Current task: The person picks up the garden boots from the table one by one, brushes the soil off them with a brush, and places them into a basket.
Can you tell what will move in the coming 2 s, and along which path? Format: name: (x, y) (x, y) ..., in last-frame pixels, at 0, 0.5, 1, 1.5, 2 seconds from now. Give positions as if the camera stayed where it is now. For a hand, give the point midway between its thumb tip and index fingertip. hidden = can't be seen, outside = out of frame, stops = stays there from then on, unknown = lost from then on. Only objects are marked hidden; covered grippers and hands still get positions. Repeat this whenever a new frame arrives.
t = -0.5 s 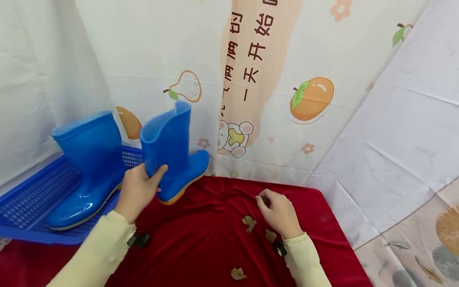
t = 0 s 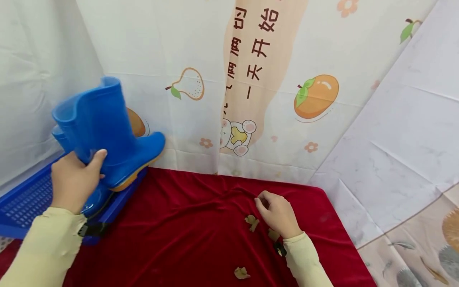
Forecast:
blue rubber boot with yellow sole: (109, 140) (78, 154) (79, 158) (95, 164) hidden
left hand: (96, 161) (57, 180) (66, 181) (60, 158) unknown

